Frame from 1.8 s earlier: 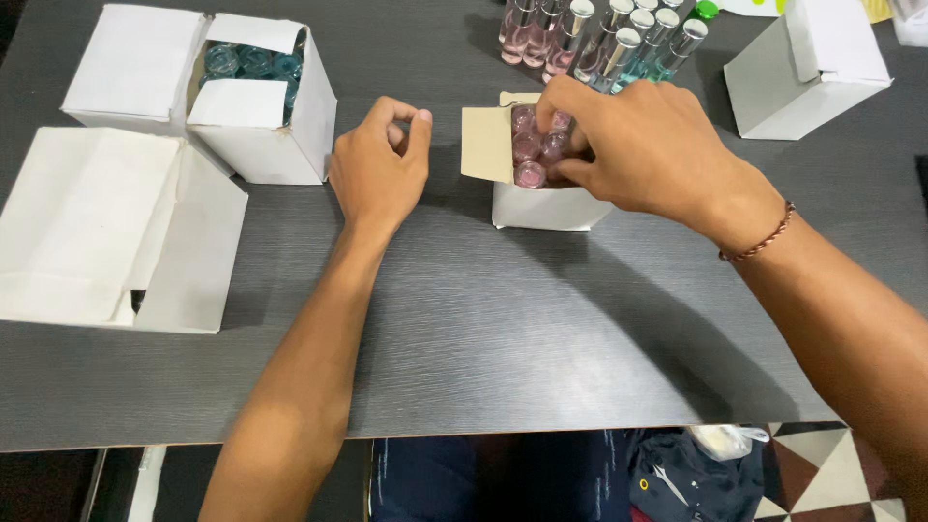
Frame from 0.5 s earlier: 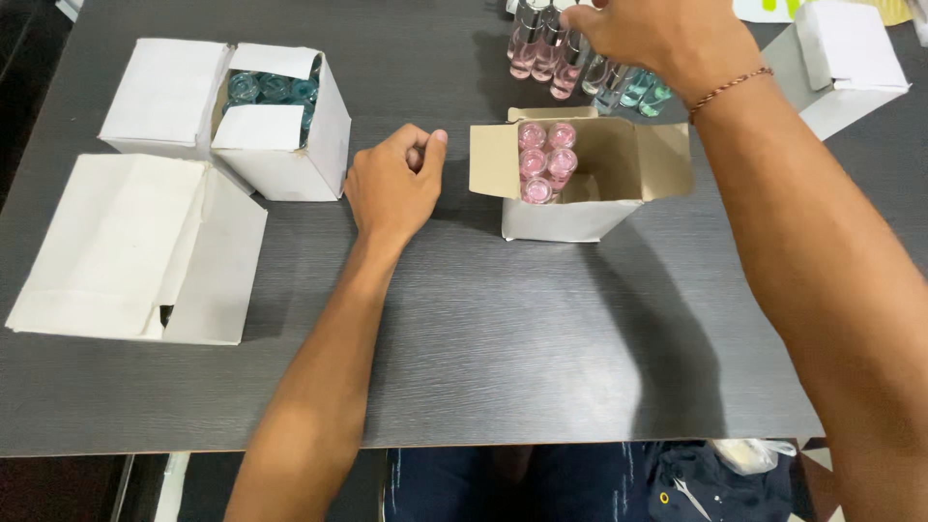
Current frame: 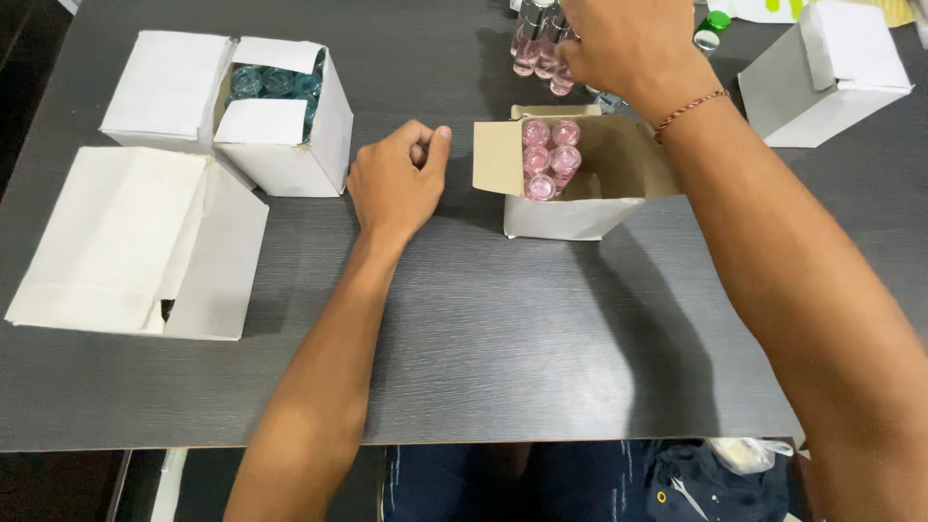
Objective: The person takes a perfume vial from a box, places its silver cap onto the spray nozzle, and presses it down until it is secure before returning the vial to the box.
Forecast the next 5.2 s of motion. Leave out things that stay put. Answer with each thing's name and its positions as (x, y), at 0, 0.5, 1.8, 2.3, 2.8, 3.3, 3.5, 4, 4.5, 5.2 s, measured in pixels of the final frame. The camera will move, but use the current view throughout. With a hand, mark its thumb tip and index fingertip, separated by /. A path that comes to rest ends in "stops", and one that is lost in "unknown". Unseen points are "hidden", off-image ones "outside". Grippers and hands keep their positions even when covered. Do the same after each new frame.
pink glass perfume vial: (564, 77) (610, 13) (571, 321) (566, 316) (559, 312) (570, 315) (568, 313) (546, 307) (545, 307) (539, 312)
silver vial cap: hidden hidden (543, 283) (537, 283) (534, 278) (519, 256) (476, 236) (461, 251) (475, 261) (467, 255)
left hand: (441, 131)/(434, 165) (440, 135)/(439, 156) (547, 316)/(559, 253) (549, 304)/(560, 270) (550, 299)/(560, 270) (515, 261)/(533, 240) (466, 227)/(495, 221) (475, 241)/(491, 246) (515, 266)/(520, 250) (498, 253)/(516, 233)
right hand: (577, 41)/(595, 27) outside (554, 289)/(513, 305) (552, 289)/(530, 321) (555, 283)/(533, 320) (565, 261)/(518, 313) (568, 282)/(519, 307) (549, 317)/(504, 278) (530, 331)/(535, 277) (555, 316)/(496, 300)

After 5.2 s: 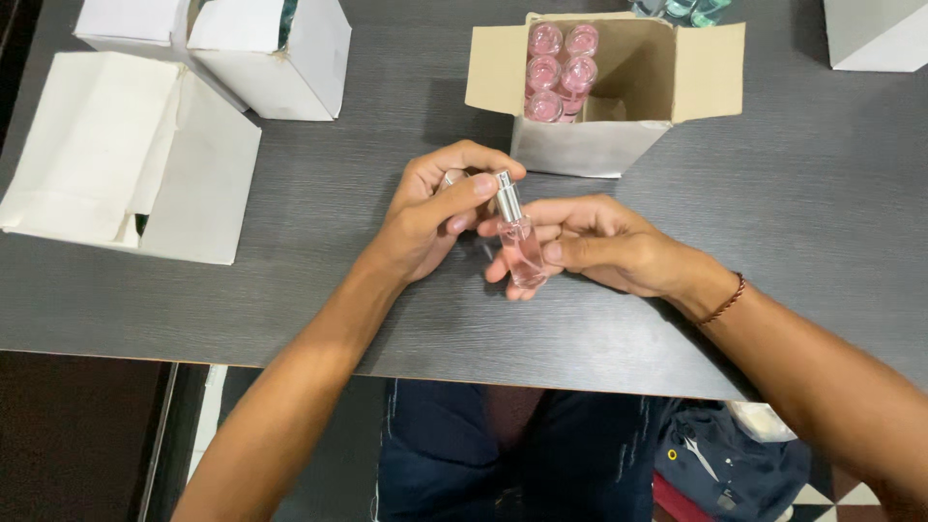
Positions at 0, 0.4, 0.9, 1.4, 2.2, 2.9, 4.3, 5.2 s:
pink glass perfume vial: (519, 244) (534, 244) (527, 247) (521, 246) (521, 248) (521, 243) (524, 249) (541, 226)
right hand: (548, 255)/(487, 235) (561, 242)/(483, 236) (556, 258)/(489, 238) (540, 274)/(486, 235) (541, 272)/(488, 245) (542, 268)/(493, 241) (532, 287)/(499, 258) (572, 217)/(501, 232)

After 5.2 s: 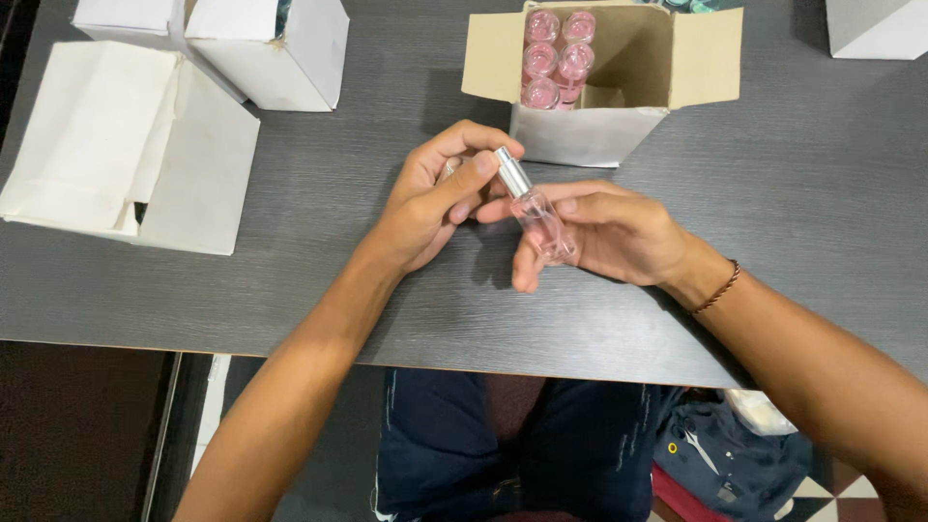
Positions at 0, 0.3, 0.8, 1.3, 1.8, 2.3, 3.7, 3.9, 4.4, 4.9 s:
pink glass perfume vial: (538, 216) (533, 219) (534, 209) (532, 207) (535, 216) (539, 221) (521, 207) stops
silver vial cap: (451, 170) (449, 173) (457, 184) (455, 183) (456, 184) (463, 185) (452, 177) stops
left hand: (489, 156)/(516, 140) (489, 160)/(517, 138) (514, 201)/(527, 166) (510, 199)/(519, 168) (510, 189)/(520, 172) (522, 218)/(525, 173) (508, 183)/(518, 134) stops
right hand: (569, 207)/(498, 222) (558, 214)/(491, 216) (558, 198)/(501, 209) (552, 202)/(502, 203) (538, 250)/(519, 207) (524, 263)/(539, 204) (539, 222)/(508, 209) (541, 225)/(511, 204) (548, 220)/(497, 210) (541, 227)/(496, 208)

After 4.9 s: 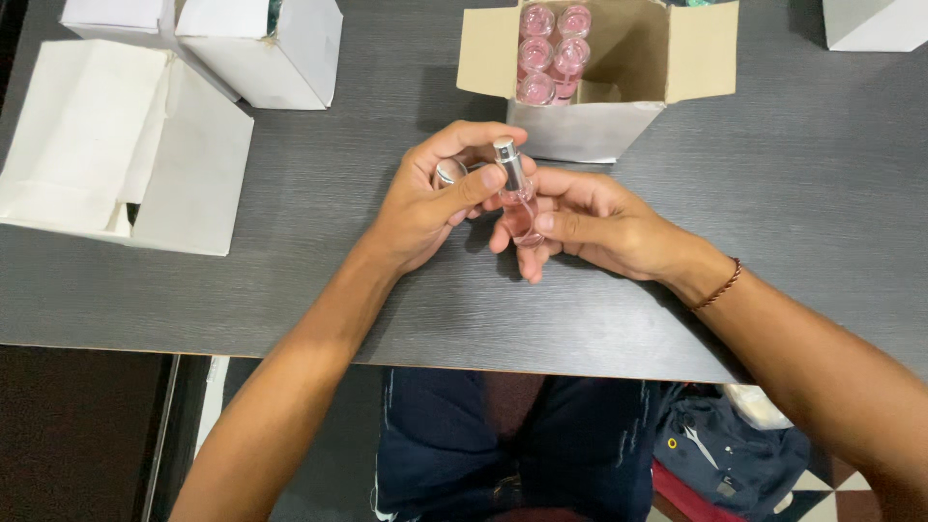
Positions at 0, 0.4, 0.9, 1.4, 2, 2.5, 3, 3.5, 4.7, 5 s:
left hand: (503, 174)/(519, 127) (502, 172)/(516, 125) (506, 170)/(522, 123) (505, 172)/(520, 123) (504, 170)/(520, 127) (501, 177)/(519, 134) (504, 175)/(515, 133) (508, 173)/(523, 131) (499, 167)/(515, 129) (488, 158)/(504, 120)
right hand: (538, 224)/(492, 205) (539, 222)/(495, 207) (534, 221)/(494, 211) (534, 227)/(497, 213) (529, 225)/(498, 213) (521, 242)/(502, 212) (518, 246)/(505, 207) (541, 217)/(495, 213) (542, 206)/(503, 207) (551, 216)/(481, 206)

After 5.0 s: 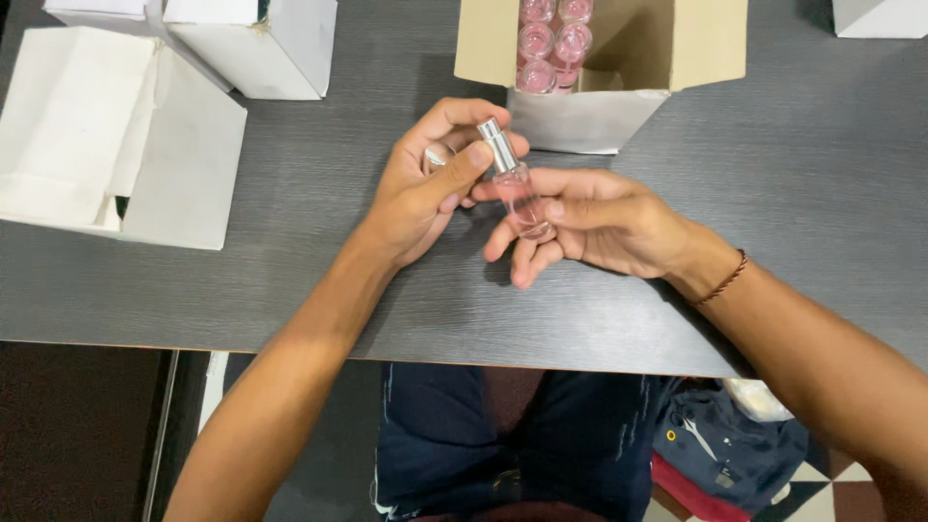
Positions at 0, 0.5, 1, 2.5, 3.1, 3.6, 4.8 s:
left hand: (487, 149)/(503, 110) (485, 142)/(499, 105) (491, 147)/(504, 112) (485, 154)/(513, 125) (484, 152)/(510, 126) (489, 152)/(508, 129) (487, 157)/(511, 122)
right hand: (551, 208)/(479, 198) (537, 218)/(486, 184) (526, 240)/(489, 196) (542, 216)/(496, 204) (527, 232)/(505, 201) (524, 240)/(518, 204) (547, 202)/(492, 209)

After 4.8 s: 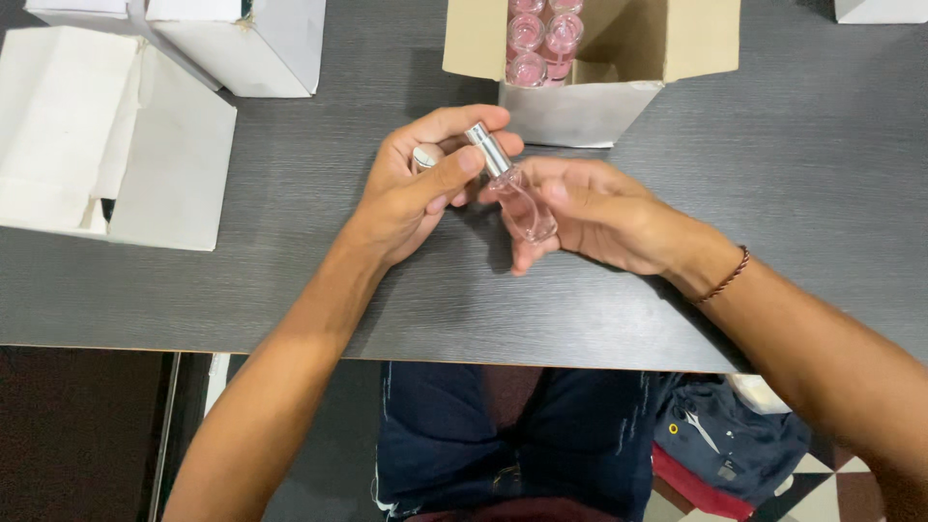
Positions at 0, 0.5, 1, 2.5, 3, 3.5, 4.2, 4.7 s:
right hand: (539, 197)/(485, 205) (530, 218)/(477, 201) (512, 237)/(486, 201) (513, 248)/(500, 207) (534, 208)/(486, 203) (520, 217)/(487, 196) (514, 224)/(480, 202) (508, 238)/(494, 206)

